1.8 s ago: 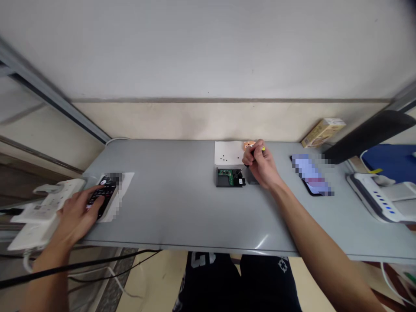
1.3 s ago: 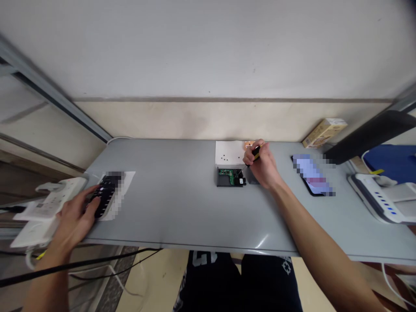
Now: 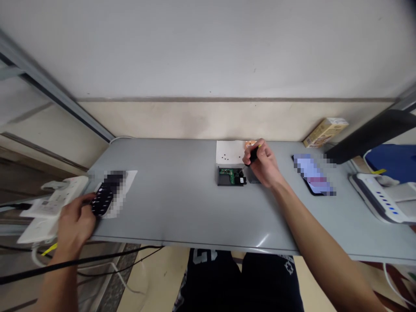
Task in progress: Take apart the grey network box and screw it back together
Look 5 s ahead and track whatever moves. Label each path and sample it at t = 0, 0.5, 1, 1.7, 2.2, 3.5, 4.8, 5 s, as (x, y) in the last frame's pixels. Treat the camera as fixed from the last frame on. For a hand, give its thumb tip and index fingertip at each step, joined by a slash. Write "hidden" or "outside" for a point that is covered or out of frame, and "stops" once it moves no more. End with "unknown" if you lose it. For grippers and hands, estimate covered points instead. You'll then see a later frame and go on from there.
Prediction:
left hand: (90, 203)/(98, 196) (90, 208)/(94, 199) (89, 211)/(90, 203) (99, 210)/(88, 205) (107, 203)/(95, 196) (212, 172)/(217, 162) (234, 182)/(238, 176) (235, 182)/(239, 176)
right hand: (261, 144)/(257, 153) (261, 145)/(258, 153) (260, 144)/(258, 153) (261, 144)/(257, 153) (261, 144)/(259, 154) (261, 143)/(255, 150) (261, 139)/(253, 145) (266, 137)/(256, 145)

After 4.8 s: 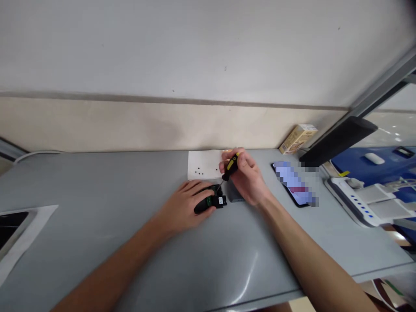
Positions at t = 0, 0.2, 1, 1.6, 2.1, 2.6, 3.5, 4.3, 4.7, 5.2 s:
black and yellow screwdriver: (230, 168) (235, 167) (232, 170) (237, 169) (236, 167) (230, 165) (235, 156) (228, 161) (224, 165) (222, 166)
left hand: (213, 205)/(217, 196) (213, 205)/(217, 196) (213, 206)/(217, 196) (214, 206)/(217, 195) (214, 205)/(218, 196) (214, 205)/(218, 196) (199, 185)/(202, 179) (198, 183)/(201, 182) (184, 184)/(193, 185) (189, 187)/(197, 190)
right hand: (241, 151)/(232, 158) (246, 148)/(235, 157) (244, 151)/(231, 164) (247, 146)/(233, 153) (250, 145)/(233, 153) (233, 155)/(228, 162) (246, 147)/(236, 154) (238, 151)/(229, 160) (231, 156)/(224, 161) (228, 158)/(223, 166)

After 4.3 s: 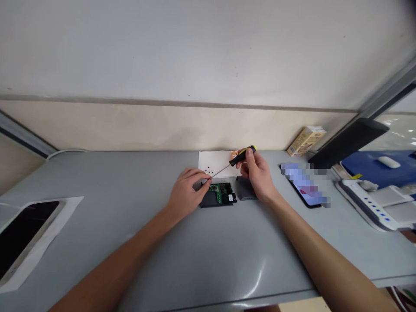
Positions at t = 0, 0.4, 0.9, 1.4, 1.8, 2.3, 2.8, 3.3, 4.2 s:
black and yellow screwdriver: (239, 159) (234, 163) (232, 163) (220, 159) (220, 156) (222, 158) (225, 158) (231, 156) (225, 160)
left hand: (209, 180)/(212, 179) (196, 180)/(204, 182) (200, 183)/(207, 187) (201, 183)/(207, 186) (200, 183)/(207, 186) (204, 187)/(206, 188) (204, 187)/(207, 186) (207, 182)/(210, 183) (198, 182)/(204, 184)
right hand: (248, 149)/(239, 158) (241, 153)/(234, 159) (239, 156)/(233, 164) (214, 158)/(228, 164) (213, 149)/(220, 153) (216, 148)/(219, 155) (225, 143)/(227, 152) (238, 139)/(233, 151) (226, 143)/(227, 154)

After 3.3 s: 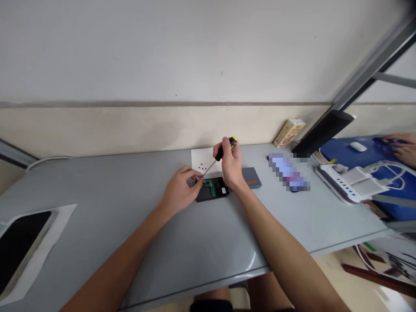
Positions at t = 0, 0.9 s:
left hand: (201, 179)/(204, 179) (192, 180)/(198, 180)
right hand: (227, 136)/(223, 148) (216, 141)/(217, 151)

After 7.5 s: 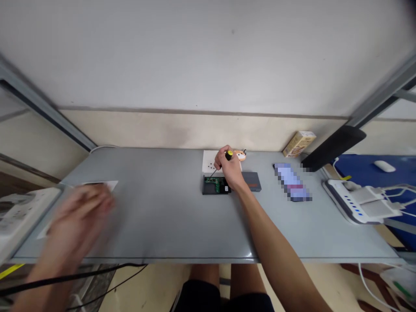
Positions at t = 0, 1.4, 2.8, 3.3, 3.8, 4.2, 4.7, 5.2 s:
black and yellow screwdriver: (224, 161) (236, 160) stops
left hand: (133, 192)/(142, 191) (208, 176)/(213, 176) (219, 182)/(219, 184) (221, 191)/(224, 177) (221, 190)/(222, 181) (221, 190)/(223, 186) stops
right hand: (222, 147)/(222, 155) (242, 138)/(239, 155) (246, 138)/(245, 157) (238, 140)/(241, 157) stops

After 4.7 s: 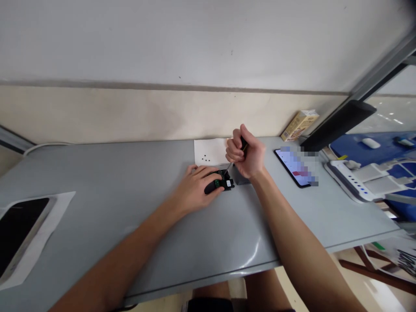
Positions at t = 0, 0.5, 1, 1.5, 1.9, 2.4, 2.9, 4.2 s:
right hand: (240, 122)/(244, 145) (243, 121)/(245, 145) (244, 122)/(247, 145) (246, 122)/(248, 144) (245, 118)/(236, 142) (242, 133)/(240, 147) (246, 135)/(244, 147) (255, 125)/(240, 136)

